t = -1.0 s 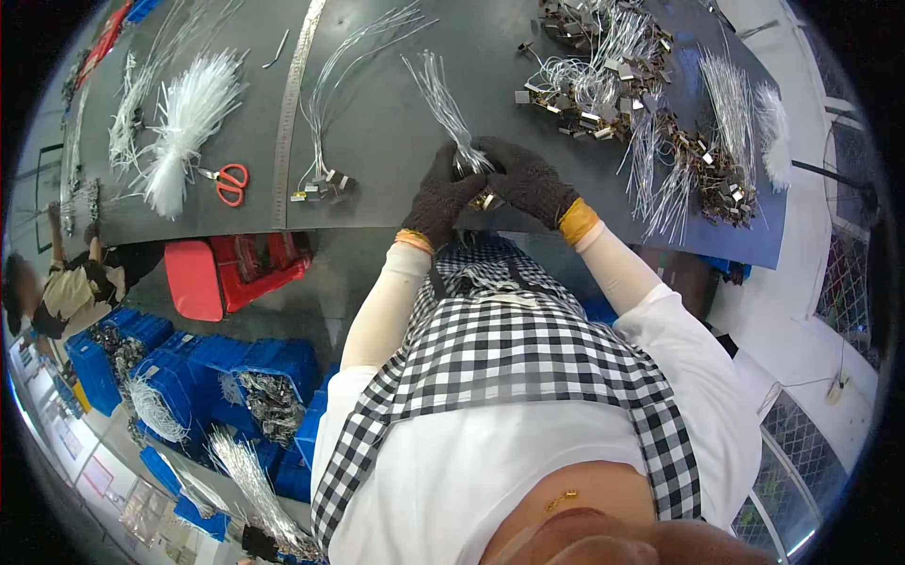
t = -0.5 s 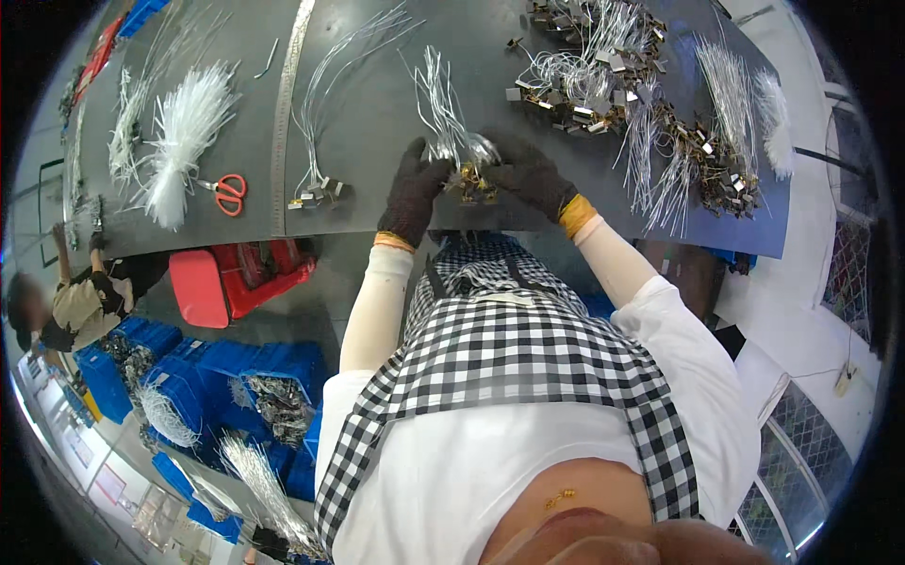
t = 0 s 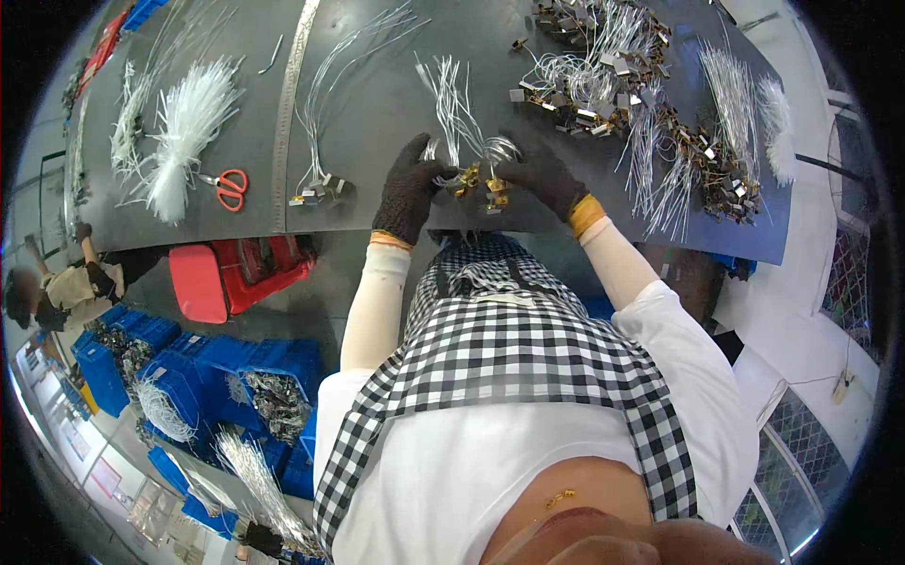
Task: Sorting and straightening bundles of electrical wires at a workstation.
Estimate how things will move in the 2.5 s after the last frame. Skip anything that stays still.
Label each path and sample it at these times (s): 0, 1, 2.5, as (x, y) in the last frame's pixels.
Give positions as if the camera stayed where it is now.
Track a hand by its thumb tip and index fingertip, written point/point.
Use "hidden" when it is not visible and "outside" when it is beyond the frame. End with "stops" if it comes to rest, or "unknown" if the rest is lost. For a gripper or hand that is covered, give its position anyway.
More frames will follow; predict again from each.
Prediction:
bundle of silver wires with metal connectors: (448, 158) (405, 178) (385, 255)
bundle of silver wires with metal connectors: (493, 155) (466, 68) (466, 68)
left hand: (441, 177)/(444, 164) (416, 196)/(400, 168) (381, 248)/(373, 237)
right hand: (501, 165)/(501, 134) (429, 177)/(421, 143) (391, 248)/(382, 243)

